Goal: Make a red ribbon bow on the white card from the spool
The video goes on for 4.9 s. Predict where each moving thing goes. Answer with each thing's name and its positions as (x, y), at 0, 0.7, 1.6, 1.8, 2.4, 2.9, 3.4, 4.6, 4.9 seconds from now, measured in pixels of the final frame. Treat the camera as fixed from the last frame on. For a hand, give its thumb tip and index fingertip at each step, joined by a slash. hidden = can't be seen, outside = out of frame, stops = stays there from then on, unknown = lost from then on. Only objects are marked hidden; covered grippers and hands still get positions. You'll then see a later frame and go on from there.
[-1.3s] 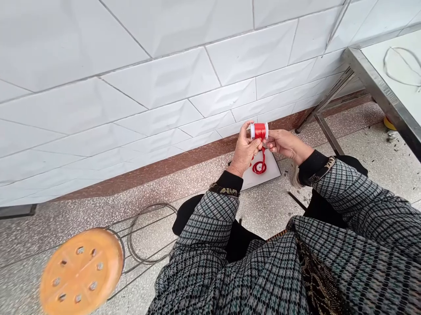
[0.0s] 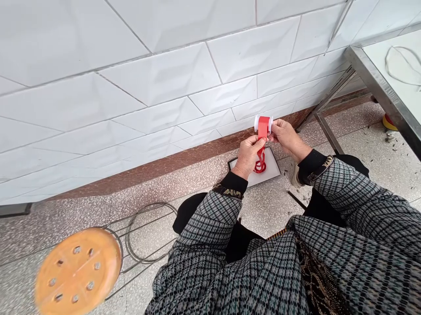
white spool of red ribbon: (264, 124) (262, 132) (261, 129) (262, 132) (264, 136) (263, 135) (260, 133) (267, 126) (268, 129)
left hand: (268, 138)/(267, 140) (269, 138)/(261, 130) (269, 135)/(265, 142) (269, 139)/(266, 143) (269, 142)/(259, 128) (266, 139)/(259, 130) (268, 138)/(259, 131) (271, 132)/(268, 125) (272, 136)/(269, 129)
right hand: (267, 126)/(269, 130) (259, 138)/(265, 137) (264, 128)/(267, 137) (265, 127)/(269, 131) (268, 131)/(268, 132) (265, 130)/(266, 131) (263, 127)/(262, 130) (267, 132)/(270, 139) (269, 124)/(271, 132)

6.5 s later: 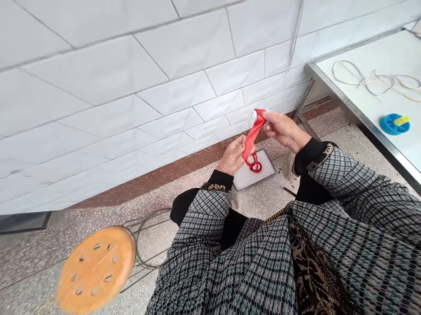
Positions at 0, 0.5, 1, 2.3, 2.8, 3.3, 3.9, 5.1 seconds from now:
white spool of red ribbon: (259, 118) outside (285, 80) (244, 121) (246, 123) (244, 129) (242, 120) (247, 125)
left hand: (245, 144)/(248, 146) (260, 167)/(257, 150) unknown
right hand: (257, 109)/(259, 114) outside (284, 69)/(287, 87) (245, 117)/(245, 116) (247, 118)/(246, 115) (247, 125)/(247, 124) (245, 116)/(243, 118) (251, 123)/(248, 120)

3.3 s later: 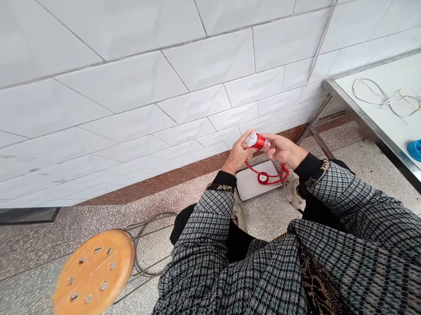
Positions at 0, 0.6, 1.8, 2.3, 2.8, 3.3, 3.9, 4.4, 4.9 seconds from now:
white spool of red ribbon: (257, 141) (256, 132) (260, 137) (259, 137) (261, 142) (261, 141) (265, 137) (265, 138) (261, 143)
left hand: (260, 149)/(254, 130) (260, 139)/(254, 134) (262, 144)/(260, 142) (261, 142)/(260, 137) (263, 149)/(259, 129) unknown
right hand: (260, 137)/(261, 137) (259, 129)/(258, 131) (265, 135)/(262, 132) (263, 134)/(258, 130) (264, 137)/(262, 137) (265, 137)/(265, 138) (270, 132)/(270, 132) (269, 135)/(267, 132) (268, 138)/(267, 137)

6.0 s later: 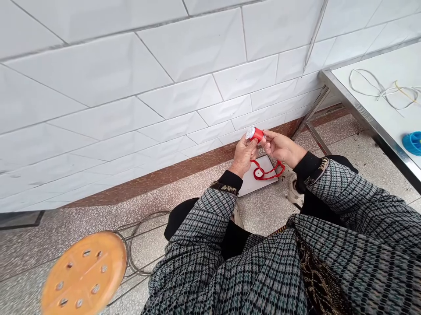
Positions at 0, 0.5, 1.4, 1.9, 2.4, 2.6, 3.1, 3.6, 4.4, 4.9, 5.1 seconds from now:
white spool of red ribbon: (256, 135) (263, 154) (265, 172) (262, 152) (263, 148) (271, 150) (270, 153) (264, 140) (260, 148) (259, 153) (259, 154)
left hand: (260, 137)/(255, 138) (261, 156)/(256, 159) (266, 170)/(261, 172) (251, 151)/(249, 141) (263, 148)/(257, 138) (259, 153)/(256, 140) (254, 147)/(259, 143) (261, 148)/(263, 151) (239, 140)/(246, 138) (225, 134)/(234, 130) (222, 131)/(231, 128)
right hand: (262, 133)/(261, 132) (261, 145)/(262, 146) (262, 174)/(257, 170) (259, 145)/(253, 143) (259, 140)/(254, 133) (266, 143)/(257, 133) (267, 145)/(255, 140) (264, 134)/(261, 133) (256, 141)/(257, 142) (256, 151)/(258, 153) (256, 152)/(257, 155)

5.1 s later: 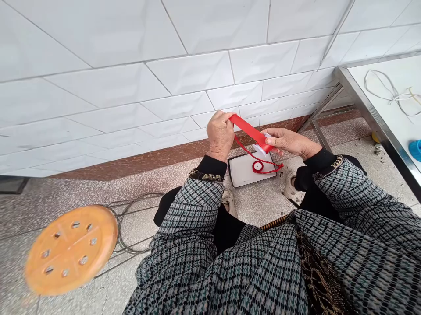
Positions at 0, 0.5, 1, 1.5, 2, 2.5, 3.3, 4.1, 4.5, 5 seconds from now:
white spool of red ribbon: (263, 145) (261, 139) (266, 129) (264, 133) (268, 134) (268, 135) (272, 155) (273, 156) (272, 152) (270, 158)
left hand: (228, 118)/(237, 116) (239, 132)/(247, 132) (272, 151)/(273, 153) (277, 154)/(277, 156) (277, 151)/(275, 159) (279, 155)/(279, 162) (267, 158)/(259, 159) (265, 153)/(258, 156) (266, 160)/(253, 163) (260, 150)/(251, 153)
right hand: (263, 140)/(262, 145) (262, 136)/(261, 137) (266, 129)/(270, 125) (267, 132)/(268, 130) (267, 139)/(272, 129) (267, 132)/(273, 130) (273, 161)/(269, 155) (275, 161)/(273, 155) (269, 151)/(272, 150) (271, 164)/(269, 160)

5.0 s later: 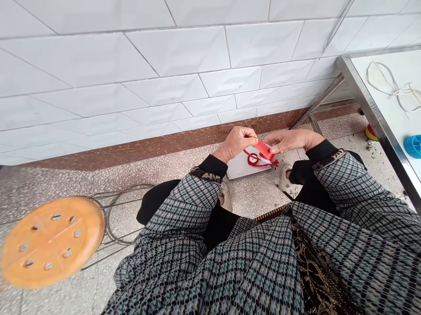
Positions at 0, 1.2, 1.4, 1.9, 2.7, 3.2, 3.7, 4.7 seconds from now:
white spool of red ribbon: (266, 151) (266, 151) (266, 150) (267, 151) (266, 149) (269, 156) (260, 146) (250, 117)
left hand: (257, 142)/(247, 145) (264, 137)/(266, 137) (267, 142)/(263, 149) (266, 144)/(256, 148) (266, 148)/(267, 140) (268, 157)/(277, 144) (259, 151)/(265, 135) (247, 124)/(240, 118)

